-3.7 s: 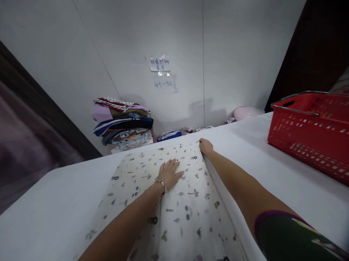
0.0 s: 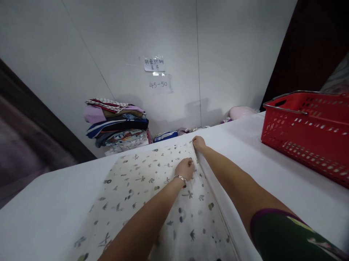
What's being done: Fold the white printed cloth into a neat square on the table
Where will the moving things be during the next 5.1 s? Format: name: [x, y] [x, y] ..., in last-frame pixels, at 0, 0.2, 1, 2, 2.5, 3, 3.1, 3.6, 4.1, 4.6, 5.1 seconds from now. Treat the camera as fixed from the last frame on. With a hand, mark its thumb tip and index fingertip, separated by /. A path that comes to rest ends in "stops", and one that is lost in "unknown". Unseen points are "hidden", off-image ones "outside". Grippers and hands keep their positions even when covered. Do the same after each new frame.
white printed cloth: [155, 204] [156, 204] [154, 204] [155, 206] [154, 205] [153, 206] [153, 206] [154, 205] [155, 206] [153, 213] [155, 211]
left hand: [192, 166]/[193, 163] [200, 170]/[202, 165] [202, 173]/[200, 164] [206, 170]/[199, 167] unknown
right hand: [195, 143]/[192, 142] [195, 143]/[192, 142] [193, 142]/[192, 143] [196, 144]/[194, 142] [202, 156]/[199, 155] [197, 160]/[197, 158] [198, 160]/[197, 158] [199, 157]/[198, 155] [201, 171]/[202, 174] [206, 180]/[210, 183] [206, 178]/[209, 183]

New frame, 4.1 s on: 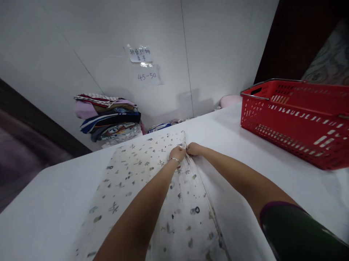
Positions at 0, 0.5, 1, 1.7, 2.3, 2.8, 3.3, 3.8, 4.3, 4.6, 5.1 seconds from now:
white printed cloth: [151, 182] [150, 184] [149, 183] [148, 184] [147, 185] [149, 186] [151, 183] [148, 195] [147, 197] [148, 196] [147, 202]
left hand: [184, 150]/[184, 152] [190, 166]/[190, 162] [195, 163]/[191, 164] [185, 161]/[187, 165] [186, 161]/[188, 164] [189, 159]/[189, 165] [193, 181]/[193, 175] [215, 237]/[212, 219] [217, 241]/[213, 220] [218, 244]/[214, 223] outside
right hand: [188, 154]/[189, 156] [191, 160]/[194, 162] [191, 158]/[193, 161] [185, 146]/[186, 148] [183, 139]/[185, 143] [184, 139]/[186, 141] [195, 164]/[198, 168] [217, 218]/[219, 223] [217, 219]/[222, 227] [219, 219]/[223, 225] [239, 257]/outside

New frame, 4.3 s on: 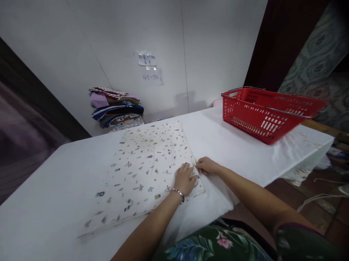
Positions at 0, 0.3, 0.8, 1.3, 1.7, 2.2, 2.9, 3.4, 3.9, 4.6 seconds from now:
left hand: [195, 176]/[194, 169] [195, 178]/[195, 170] [198, 191]/[195, 183] [196, 187]/[197, 188] [197, 191]/[198, 189] [198, 197]/[199, 188] [198, 199]/[199, 190] [201, 203]/[197, 193] [203, 202]/[198, 193] [83, 226]/[83, 222]
right hand: [197, 167]/[199, 169] [198, 168]/[200, 169] [206, 180]/[207, 184] [205, 177]/[205, 180] [203, 171]/[202, 174] [190, 154]/[192, 156] [191, 154]/[193, 155] [187, 150]/[190, 151] [187, 149]/[190, 145] [190, 174]/[196, 161]

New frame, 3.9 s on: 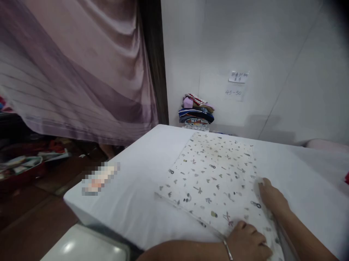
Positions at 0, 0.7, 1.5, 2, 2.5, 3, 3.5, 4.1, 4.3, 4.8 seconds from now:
left hand: outside/[266, 252] [161, 183]/[160, 179] [161, 195]/[157, 192] [167, 185]/[161, 180] [178, 182]/[176, 170] [184, 171]/[188, 165] [183, 171]/[186, 167] [185, 171]/[186, 163] [187, 170]/[186, 161] [188, 170]/[186, 159]
right hand: [261, 182]/[264, 180] [261, 217]/[271, 207] [284, 250]/[284, 233] [283, 250]/[279, 232] [249, 210]/[254, 196] [240, 161]/[246, 156] [240, 151]/[247, 148] [234, 145]/[240, 142] [222, 142]/[224, 139] [210, 140]/[212, 137]

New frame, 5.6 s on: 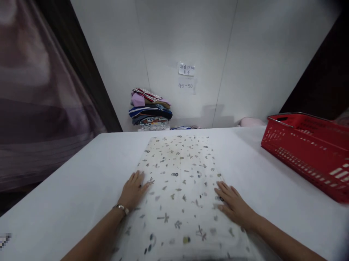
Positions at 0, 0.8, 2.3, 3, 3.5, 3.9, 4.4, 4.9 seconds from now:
white printed cloth: [179, 174] [179, 174] [179, 182] [179, 184] [183, 215] [184, 184] [185, 176] [184, 176]
left hand: [148, 184]/[143, 174] [109, 236]/[105, 230] [93, 236]/[97, 223] [89, 259]/[99, 241] outside/[58, 246] [140, 159]/[139, 162] [148, 149]/[148, 153] [149, 150]/[147, 151]
right hand: [219, 206]/[214, 188] [244, 224]/[234, 211] [245, 257]/[230, 242] [266, 249]/[255, 238] unknown

